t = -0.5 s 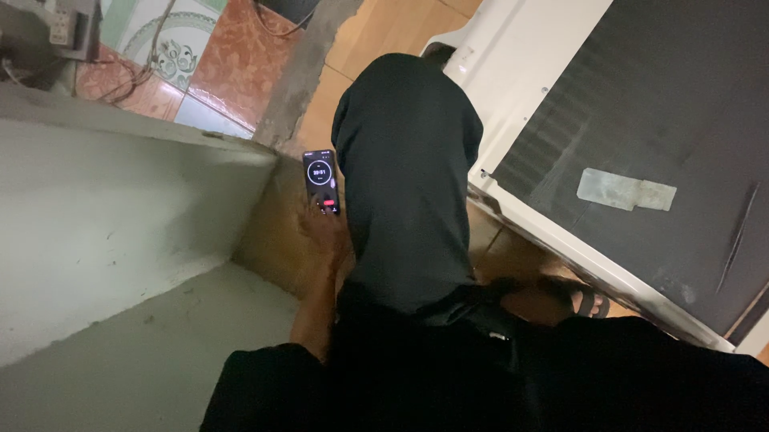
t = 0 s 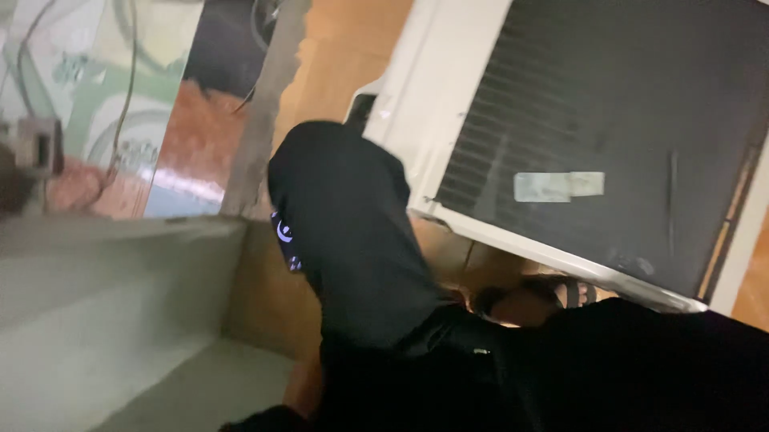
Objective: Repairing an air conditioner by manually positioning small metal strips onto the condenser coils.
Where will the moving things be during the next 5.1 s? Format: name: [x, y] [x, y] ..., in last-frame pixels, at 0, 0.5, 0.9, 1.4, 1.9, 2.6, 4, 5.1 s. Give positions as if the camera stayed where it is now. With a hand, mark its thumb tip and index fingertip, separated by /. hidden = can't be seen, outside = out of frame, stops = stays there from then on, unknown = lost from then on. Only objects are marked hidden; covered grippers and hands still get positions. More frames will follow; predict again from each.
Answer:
short tarnished metal strip: [559, 186] [559, 186] [558, 173] [537, 208] [531, 216] [427, 199] [453, 175] [463, 181]
long metal strip with white label: hidden hidden [704, 214] [675, 228] [673, 229] [723, 281] [577, 188] [572, 180]
left hand: [294, 217]/[285, 200] [239, 204]/[237, 186] [567, 185]/[591, 149] [560, 200]/[574, 165] [559, 199]/[572, 179] [544, 175]/[525, 139] [523, 140]/[514, 131] [531, 152]/[516, 138]

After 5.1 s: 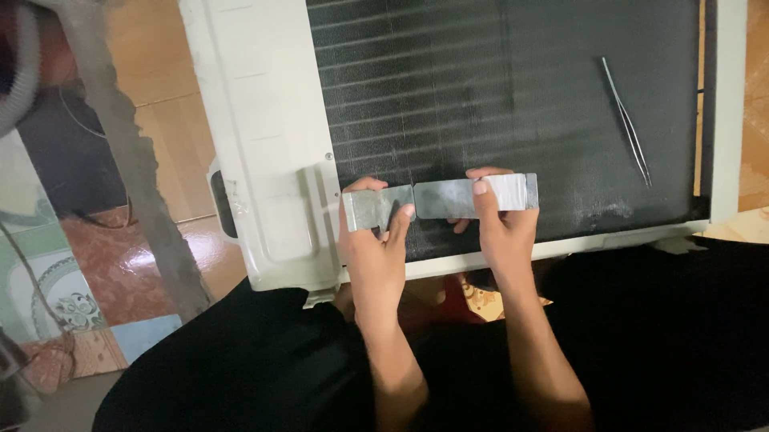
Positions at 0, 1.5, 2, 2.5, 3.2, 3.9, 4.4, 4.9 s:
short tarnished metal strip: [379, 208] [389, 228] [390, 228] [397, 240] [393, 244] [435, 221] stops
long metal strip with white label: [476, 196] [458, 213] [461, 219] [461, 229] [539, 210] [528, 209] [523, 206] [514, 215]
left hand: [408, 202]/[384, 192] [406, 231]/[402, 209] [409, 233]/[403, 210] [412, 243]/[411, 215] [418, 238]/[419, 215] [461, 219]/[457, 197] [456, 216]/[460, 196] [453, 227]/[456, 204]
right hand: [478, 185]/[472, 176] [438, 229]/[432, 204] [436, 232]/[433, 209] [437, 239]/[438, 217] [503, 213]/[502, 187] [503, 206]/[500, 190] [498, 206]/[497, 189] [498, 216]/[497, 200]

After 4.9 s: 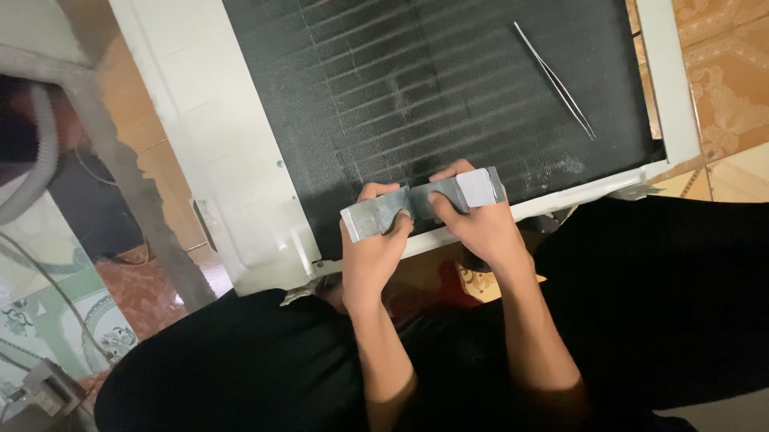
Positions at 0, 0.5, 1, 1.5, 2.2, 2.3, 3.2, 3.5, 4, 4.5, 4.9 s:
short tarnished metal strip: [376, 215] [381, 218] [388, 216] [389, 202] [389, 184] [388, 180] [375, 167] [354, 207] [335, 213] [340, 200] [343, 201]
long metal strip with white label: [454, 193] [449, 200] [451, 190] [443, 173] [433, 158] [431, 153] [421, 154] [457, 193] [462, 179] [444, 180] [445, 180]
left hand: [395, 214]/[397, 192] [399, 218]/[400, 198] [411, 221]/[403, 200] [406, 226]/[398, 194] [405, 212]/[395, 184] [407, 205]/[398, 180] [399, 187]/[378, 151] [383, 206]/[360, 183] [361, 206]/[331, 189] [370, 205]/[351, 176] [374, 207]/[356, 179]
right hand: [438, 196]/[436, 182] [436, 208]/[436, 192] [431, 207]/[429, 185] [423, 190]/[413, 171] [419, 182]/[410, 166] [417, 181]/[414, 165] [413, 176]/[404, 156] [435, 209]/[434, 195] [434, 189]/[444, 154] [423, 188]/[432, 169] [433, 190]/[439, 165]

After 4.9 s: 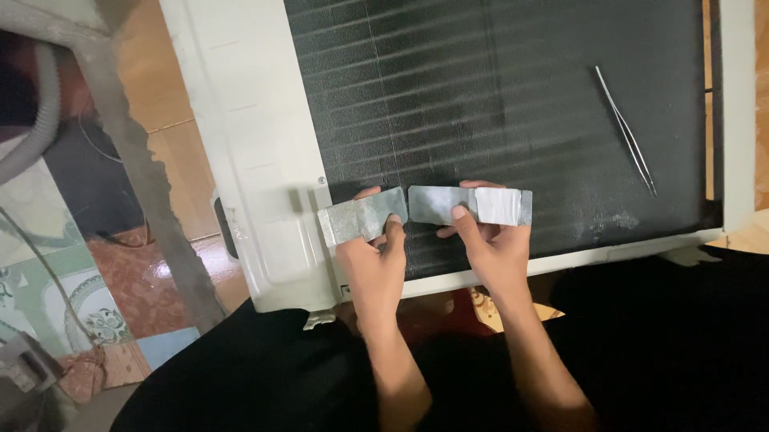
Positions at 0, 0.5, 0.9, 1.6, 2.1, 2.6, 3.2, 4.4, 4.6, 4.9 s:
short tarnished metal strip: [363, 216] [365, 217] [367, 219] [369, 226] [372, 231] [371, 238] [380, 251] [377, 274] [331, 292] [325, 289]
long metal strip with white label: [470, 205] [469, 200] [468, 202] [470, 210] [469, 213] [468, 221] [472, 235] [491, 247] [568, 229] [578, 230]
left hand: [395, 226]/[379, 194] [396, 227]/[384, 195] [396, 229]/[384, 200] [393, 220]/[401, 232] [403, 223]/[404, 219] [399, 242]/[392, 221] [405, 248]/[399, 233] [411, 271]/[396, 257] [372, 278]/[348, 254] [359, 272]/[338, 248]
right hand: [457, 214]/[465, 189] [450, 209]/[455, 187] [453, 206]/[454, 182] [456, 218]/[456, 194] [456, 221]/[454, 197] [455, 229]/[451, 206] [457, 244]/[451, 222] [477, 263]/[475, 231] [549, 230]/[559, 200] [568, 222]/[574, 203]

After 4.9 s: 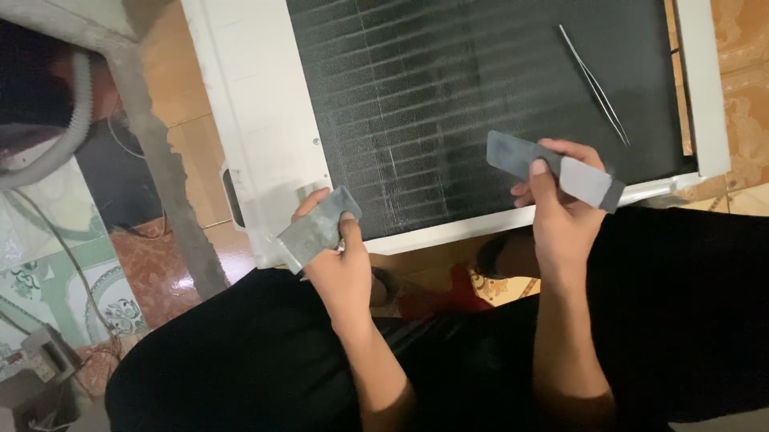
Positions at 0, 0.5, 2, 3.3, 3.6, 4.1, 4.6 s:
short tarnished metal strip: [317, 229] [325, 222] [335, 36] [344, 38] stops
long metal strip with white label: [554, 172] [539, 176] [454, 3] [445, 9] [445, 10] stops
left hand: [349, 216]/[329, 191] [333, 212]/[333, 188] [359, 44]/[353, 13] [369, 49]/[363, 21] [369, 48]/[362, 20] [372, 46]/[365, 19] [379, 44]/[370, 20]
right hand: [544, 164]/[550, 147] [504, 176]/[532, 164] outside [434, 11]/outside [436, 15]/outside [433, 12]/outside [432, 27]/[436, 2]

